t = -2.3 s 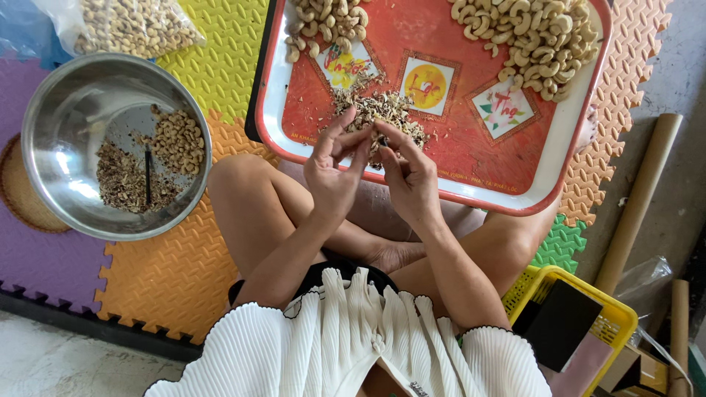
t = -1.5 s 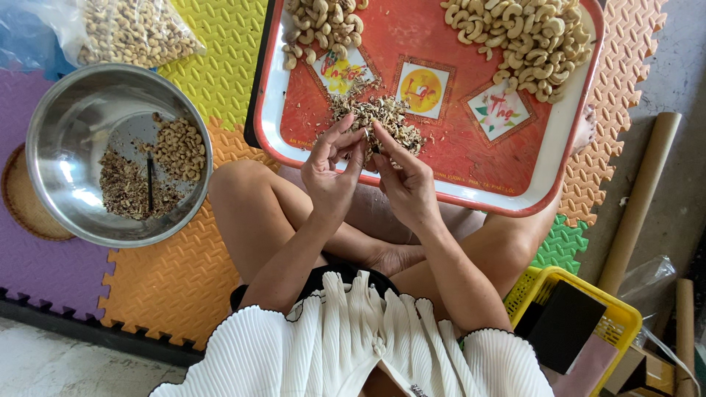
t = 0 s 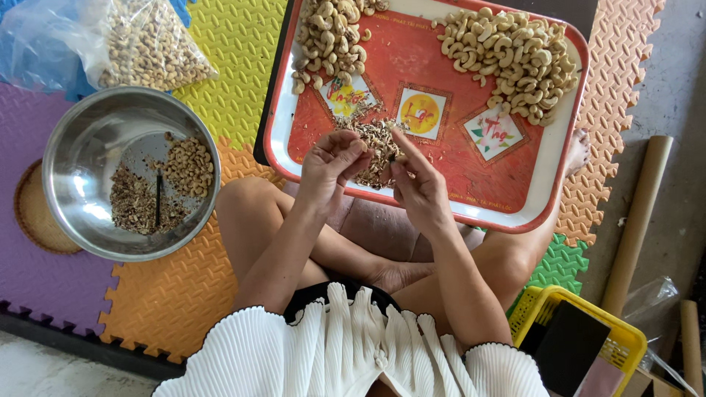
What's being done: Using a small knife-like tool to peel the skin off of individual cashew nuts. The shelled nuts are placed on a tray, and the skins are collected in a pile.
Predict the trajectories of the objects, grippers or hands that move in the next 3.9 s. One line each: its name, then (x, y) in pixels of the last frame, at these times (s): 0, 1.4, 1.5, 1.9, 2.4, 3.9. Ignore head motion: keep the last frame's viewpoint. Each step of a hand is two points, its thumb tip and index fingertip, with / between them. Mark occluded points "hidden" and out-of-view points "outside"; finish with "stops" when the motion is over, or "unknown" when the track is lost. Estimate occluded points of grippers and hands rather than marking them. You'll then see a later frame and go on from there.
small black-handled peeling knife: (397, 161) (379, 170) (379, 170) (382, 169) (390, 169) (389, 173)
left hand: (359, 147)/(356, 136) (363, 153)/(367, 140) (364, 153)/(368, 141) (367, 155)/(371, 142) stops
right hand: (396, 169)/(392, 137) (383, 177)/(376, 147) (383, 176)/(375, 145) (386, 177)/(378, 151) (392, 178)/(394, 142) (391, 182)/(387, 153)

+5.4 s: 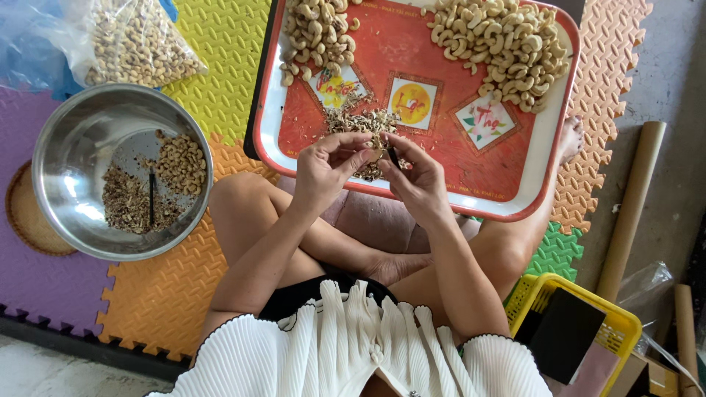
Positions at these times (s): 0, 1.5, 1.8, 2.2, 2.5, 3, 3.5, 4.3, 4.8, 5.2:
small black-handled peeling knife: (394, 158) (446, 173) (455, 180) (466, 202) (458, 198) (440, 190) (429, 166) (373, 166) (365, 168) (365, 168)
cashew nut: (375, 143) hidden (472, 25) hidden hidden hidden hidden hidden hidden hidden
cashew nut: hidden hidden hidden hidden hidden hidden (378, 65) (344, 148) (350, 142) (354, 147)
left hand: (372, 150)/(369, 133) (383, 125)/(386, 122) (473, 28)/(466, 21) outside (421, 2)/(430, 0) (372, 21)/outside (367, 65)/(375, 60) (345, 157)/(339, 140) (348, 150)/(349, 135) (351, 150)/(352, 134)
right hand: (383, 163)/(383, 134) (432, 173)/(438, 143) (443, 181)/(443, 150) (452, 200)/(452, 167) (445, 200)/(444, 168) (426, 194)/(426, 165) (429, 175)/(423, 145) (379, 172)/(371, 148) (370, 174)/(364, 145) (372, 173)/(362, 144)

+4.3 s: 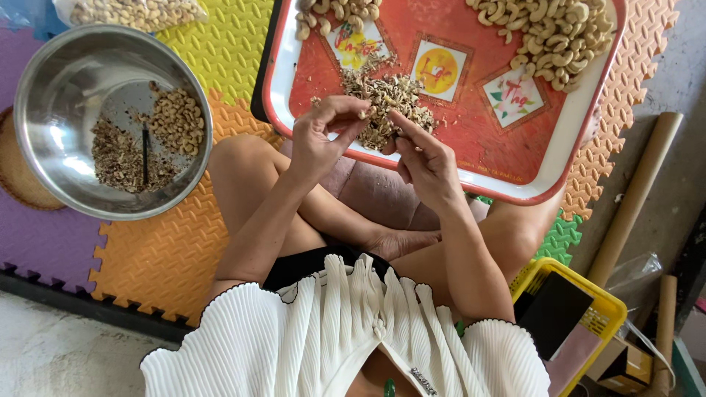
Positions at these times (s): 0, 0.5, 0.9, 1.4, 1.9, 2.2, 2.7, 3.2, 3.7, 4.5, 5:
small black-handled peeling knife: (396, 135) (388, 136) (389, 136) (381, 137) (380, 136) (379, 136) (389, 133) (387, 134) (391, 131) (416, 152) (387, 136)
left hand: (366, 123)/(362, 103) (370, 115)/(372, 99) (373, 115)/(376, 98) (366, 120)/(365, 96) (362, 125)/(358, 102) (361, 128)/(356, 106) (368, 127)/(362, 102) (369, 125)/(369, 102) (371, 120)/(370, 89) (361, 111)/(366, 90) (365, 121)/(367, 99)
right hand: (402, 142)/(396, 114) (392, 144)/(390, 110) (396, 142)/(388, 109) (387, 144)/(381, 113) (383, 141)/(378, 111) (382, 140)/(375, 115) (391, 140)/(389, 115) (389, 142)/(386, 117) (394, 138)/(391, 111) (417, 125)/(411, 98) (387, 143)/(386, 106)

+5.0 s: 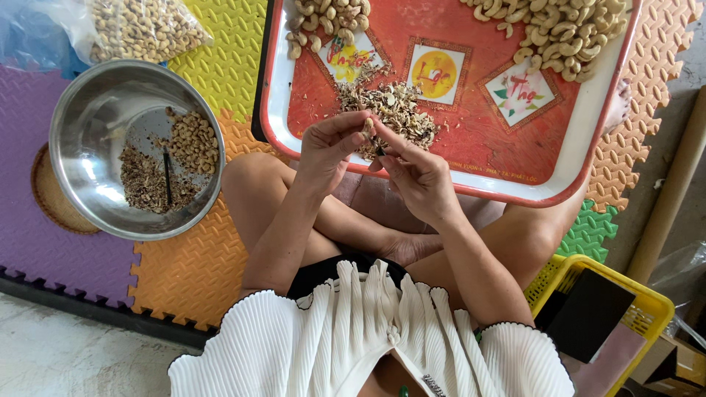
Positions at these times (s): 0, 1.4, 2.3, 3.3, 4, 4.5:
left hand: (362, 134)/(363, 111) (367, 146)/(364, 110) (371, 138)/(365, 107) (373, 144)/(363, 101) (377, 151)/(369, 109) (382, 143)/(369, 103)
right hand: (381, 158)/(376, 121) (388, 166)/(382, 127) (392, 158)/(371, 130) (396, 153)/(390, 116) (392, 162)/(382, 126) (396, 153)/(381, 122)

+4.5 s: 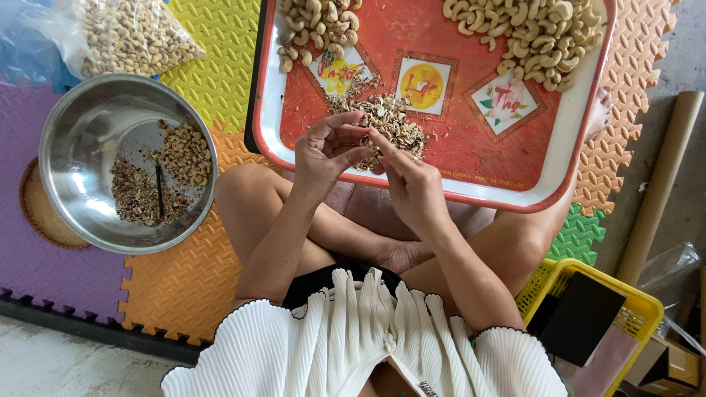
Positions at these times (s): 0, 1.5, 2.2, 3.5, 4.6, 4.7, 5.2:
small black-handled peeling knife: hidden (386, 150) (364, 165) (364, 162) (394, 178) (395, 178) (384, 155)
cashew nut: (367, 143) (358, 135) (352, 143) (351, 146) (355, 132) (351, 130) (370, 130)
left hand: (373, 153)/(359, 114) (363, 150)/(354, 127) (350, 149)/(349, 130) (351, 155)/(344, 134) (341, 134)/(348, 121) (338, 130)/(351, 120) (369, 135)/(367, 125)
right hand: (386, 163)/(370, 133) (388, 155)/(380, 122) (367, 172)/(364, 131) (365, 168)/(360, 138) (395, 155)/(381, 127) (397, 154)/(383, 126) (384, 161)/(377, 129)

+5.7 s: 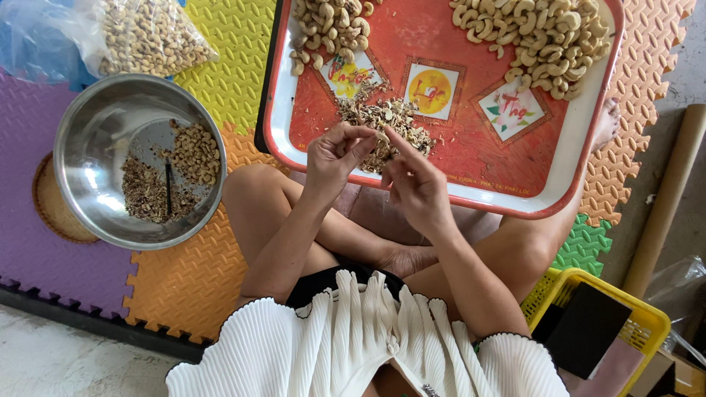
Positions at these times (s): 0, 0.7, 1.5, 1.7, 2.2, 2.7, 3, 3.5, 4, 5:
small black-handled peeling knife: (396, 160) (387, 168) (401, 175) (404, 176) (413, 180) (413, 184) (414, 185) (395, 157) (395, 155) (393, 150)
left hand: (378, 140)/(375, 133) (365, 138)/(371, 129) (368, 142)/(369, 147) (365, 134)/(369, 139) (377, 136)/(379, 134) (377, 140)/(382, 144) (380, 141)/(385, 138) (376, 139)/(378, 133) (375, 139)/(377, 137) (381, 141)/(385, 133)
right hand: (392, 166)/(390, 128) (384, 175)/(383, 134) (406, 170)/(375, 150) (412, 168)/(390, 143) (413, 156)/(400, 131) (410, 164)/(399, 134) (408, 161)/(404, 126) (393, 164)/(390, 131) (392, 159)/(389, 133) (394, 156)/(390, 131)

